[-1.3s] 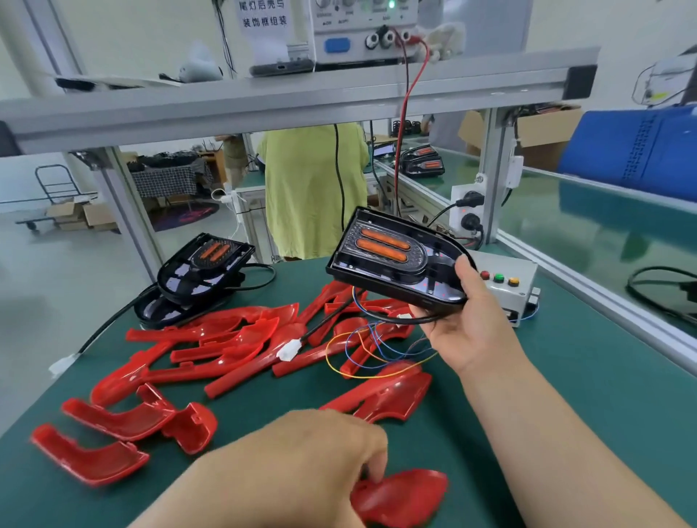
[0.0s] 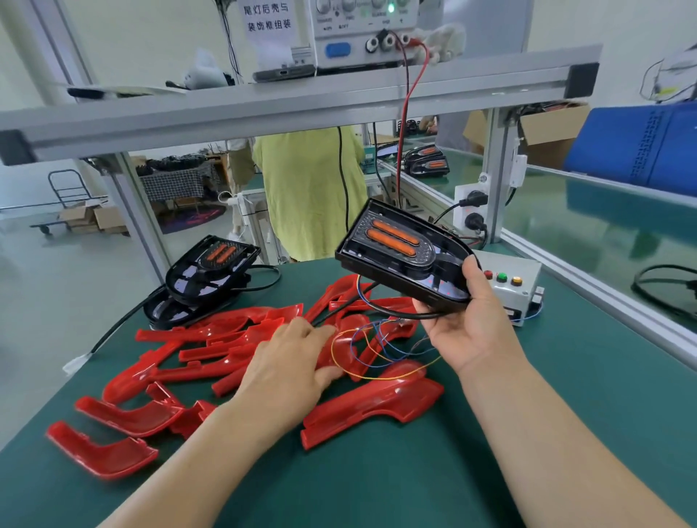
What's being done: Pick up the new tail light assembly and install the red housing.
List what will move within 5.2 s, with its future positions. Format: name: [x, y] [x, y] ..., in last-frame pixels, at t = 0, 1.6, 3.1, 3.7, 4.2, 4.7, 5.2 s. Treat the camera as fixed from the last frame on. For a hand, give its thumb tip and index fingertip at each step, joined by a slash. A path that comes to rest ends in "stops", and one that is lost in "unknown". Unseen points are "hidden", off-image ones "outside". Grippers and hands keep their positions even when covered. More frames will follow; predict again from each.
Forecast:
black tail light assembly with cable: [407, 254] [447, 222] [383, 308] [383, 322] [370, 324] stops
red curved housing piece: hidden [312, 369] [295, 308] [371, 326] [394, 338] [394, 341] [383, 343]
thin colored test wires: [383, 346] [455, 317] [495, 311] stops
left hand: [343, 361]/[336, 315] [460, 373]/[461, 379] [292, 324]/[291, 304] [341, 348]/[348, 323] [358, 366]/[374, 332] stops
right hand: [457, 255]/[439, 255] [503, 224]/[483, 219] [434, 263]/[401, 276] [427, 294]/[402, 294] [419, 289]/[391, 289] [436, 281]/[389, 290] [383, 330]/[384, 298]

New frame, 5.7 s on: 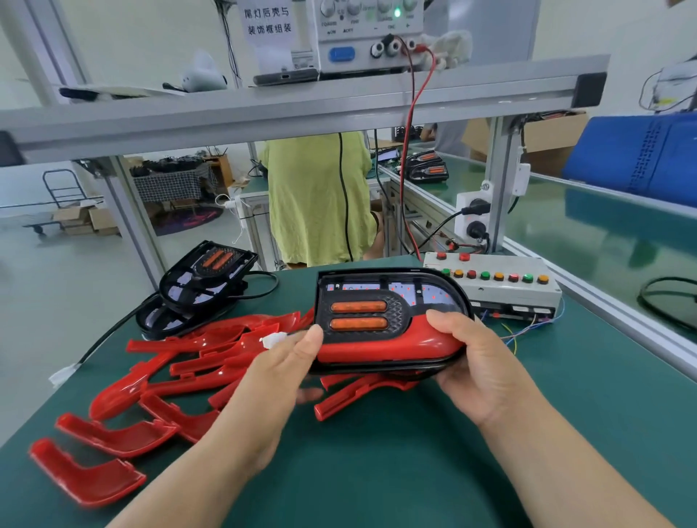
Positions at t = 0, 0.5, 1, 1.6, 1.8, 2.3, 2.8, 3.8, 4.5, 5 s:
black tail light assembly with cable: [390, 319] [382, 325] [385, 329] [384, 331] [382, 331] [387, 320] [383, 324] [380, 323] [391, 319] [381, 324]
left hand: [320, 328]/[344, 331] [344, 367]/[349, 344] [340, 367]/[346, 342] [342, 379]/[352, 353] [344, 381]/[352, 355] [324, 340]/[350, 354] [327, 353]/[345, 359] [326, 351]/[338, 359] [212, 367]/[205, 363] [60, 484]/[101, 460]
right hand: [427, 324]/[411, 307] [419, 309]/[399, 298] [463, 287]/[409, 294] [409, 316]/[398, 301] [407, 318]/[398, 302] [422, 311]/[407, 295] [415, 318]/[401, 301] [408, 330]/[394, 301] [436, 295]/[414, 298] [424, 301]/[399, 299]

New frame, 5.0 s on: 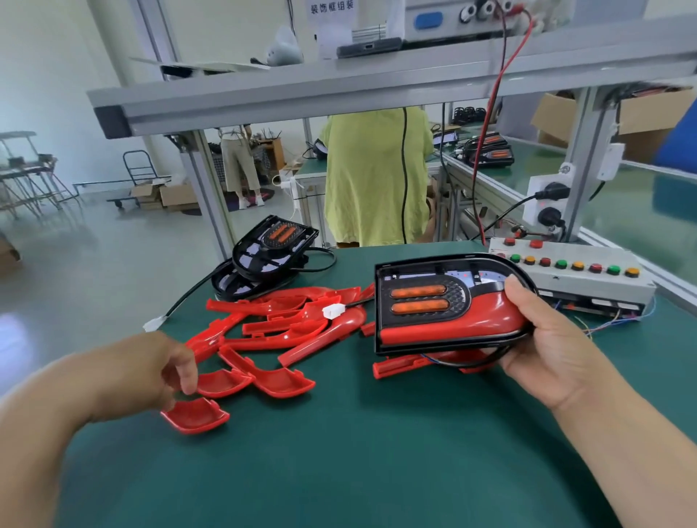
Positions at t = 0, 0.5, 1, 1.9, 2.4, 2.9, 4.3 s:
black tail light assembly with cable: [451, 302] [450, 303] [451, 304] [434, 324] [436, 328] [442, 323] [440, 343]
red curved housing piece: [460, 327] [459, 327] [459, 330] [452, 353] [452, 360] [454, 358] [454, 373]
red curved housing piece: [192, 415] [230, 400] [358, 282] [460, 263] [473, 280] [472, 281] [478, 289]
left hand: [160, 411]/[192, 396] [212, 417]/[231, 399] [332, 307]/[334, 303] [434, 286]/[441, 255] [446, 298]/[451, 265] [430, 298]/[435, 266] [408, 303]/[427, 286]
right hand: [500, 281]/[472, 278] [499, 283]/[476, 283] [497, 287]/[472, 281] [483, 287]/[467, 268] [485, 285]/[454, 284] [487, 286]/[466, 279] [500, 274]/[468, 285]

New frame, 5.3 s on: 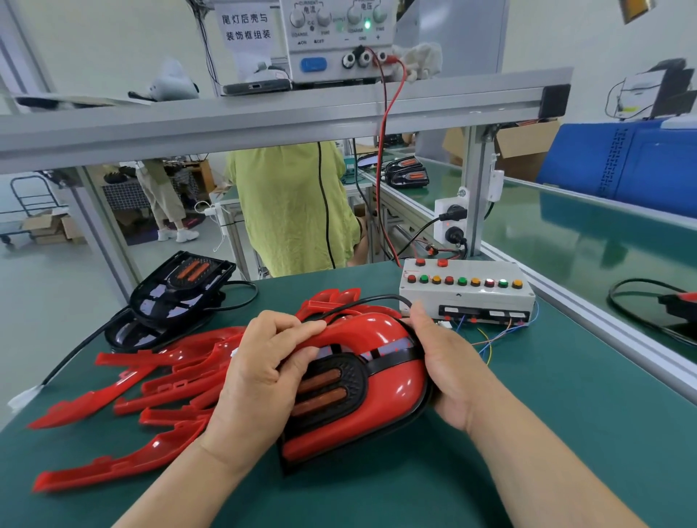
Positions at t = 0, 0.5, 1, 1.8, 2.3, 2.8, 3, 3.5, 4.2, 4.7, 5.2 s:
left hand: [311, 349]/[323, 321] [315, 354]/[332, 326] [317, 356]/[335, 328] [320, 356]/[341, 332] [272, 311]/[302, 328] [291, 319]/[331, 334] [294, 322]/[327, 337] [285, 322]/[300, 312] [300, 350]/[318, 330] [302, 348]/[320, 328] [304, 355]/[324, 334]
right hand: [410, 299]/[375, 318] [416, 296]/[380, 310] [412, 296]/[374, 313] [370, 349]/[362, 332] [387, 340]/[379, 325] [381, 344]/[372, 328] [379, 342]/[370, 332] [383, 337]/[366, 327] [405, 304]/[373, 321] [407, 304]/[377, 322] [412, 301]/[373, 324]

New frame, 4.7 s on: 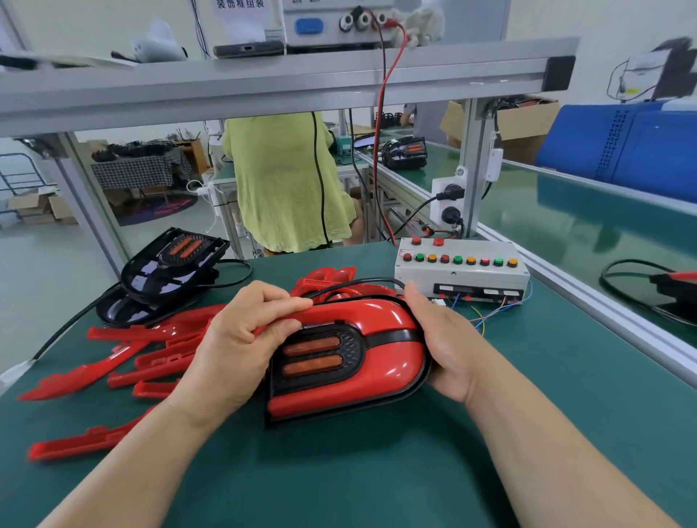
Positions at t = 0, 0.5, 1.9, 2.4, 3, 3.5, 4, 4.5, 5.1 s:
red curved housing piece: [359, 385] [358, 386] [361, 389] [354, 387] [350, 388] [353, 398] [351, 395] stops
red curved housing piece: [347, 314] [343, 315] [347, 316] [341, 316] [336, 317] stops
left hand: [296, 322]/[315, 301] [299, 329]/[319, 307] [286, 306]/[317, 323] [286, 302]/[318, 319] [281, 296]/[316, 317] [279, 299]/[323, 312] [288, 305]/[322, 315] [289, 305]/[325, 316] [280, 301]/[316, 313]
right hand: [402, 279]/[372, 297] [408, 276]/[368, 298] [375, 318]/[363, 313] [370, 319]/[360, 316] [368, 318]/[358, 311] [369, 320]/[358, 318] [368, 319]/[358, 316] [368, 308]/[351, 315] [369, 334]/[356, 317]

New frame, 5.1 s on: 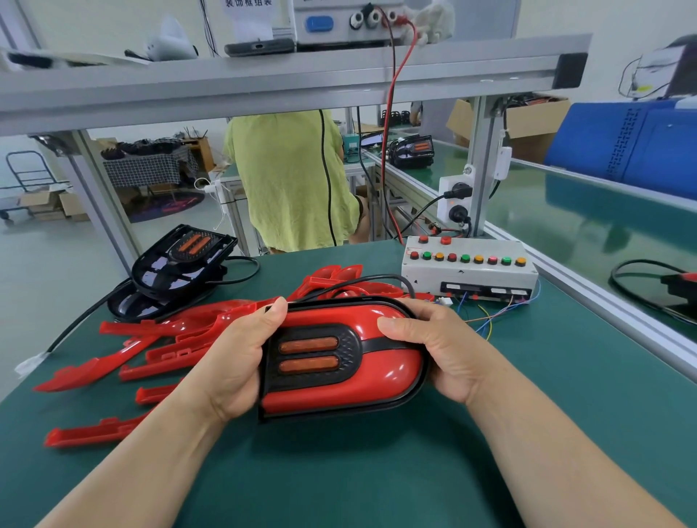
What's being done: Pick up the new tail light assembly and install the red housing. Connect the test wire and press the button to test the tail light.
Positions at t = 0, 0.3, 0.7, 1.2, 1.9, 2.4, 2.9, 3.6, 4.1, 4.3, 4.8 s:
black tail light assembly with cable: [343, 357] [342, 353] [366, 391] [370, 404] [366, 407] [366, 407] [367, 397] [366, 412] [368, 402] [355, 380] [348, 389]
red curved housing piece: [355, 388] [358, 382] [378, 432] [379, 444] [375, 446] [375, 446] [372, 428] [355, 449] [365, 435] [366, 408] [351, 421]
red curved housing piece: [345, 317] [343, 311] [384, 351] [389, 364] [380, 365] [380, 365] [394, 367] [400, 388] [405, 376] [377, 349] [377, 360]
thin colored test wires: [485, 319] [485, 319] [485, 319] [485, 319] [485, 319] [499, 335] [516, 332] [552, 346] [557, 344] stops
left hand: [289, 297]/[324, 310] [288, 299]/[327, 311] [322, 322]/[356, 336] [327, 334]/[329, 332] [247, 323]/[242, 334] [277, 273]/[281, 272] [395, 289]/[397, 289] [398, 311]/[397, 322] [392, 325]/[354, 342] [360, 306]/[319, 333] [342, 282]/[326, 313]
right hand: [377, 331]/[364, 313] [405, 273]/[369, 284] [434, 285]/[418, 299] [427, 295]/[414, 305] [424, 295]/[421, 273] [391, 297]/[385, 259] [398, 290]/[392, 281] [461, 327]/[460, 332] [454, 304]/[453, 311] [454, 321]/[449, 325] [451, 304]/[451, 318]

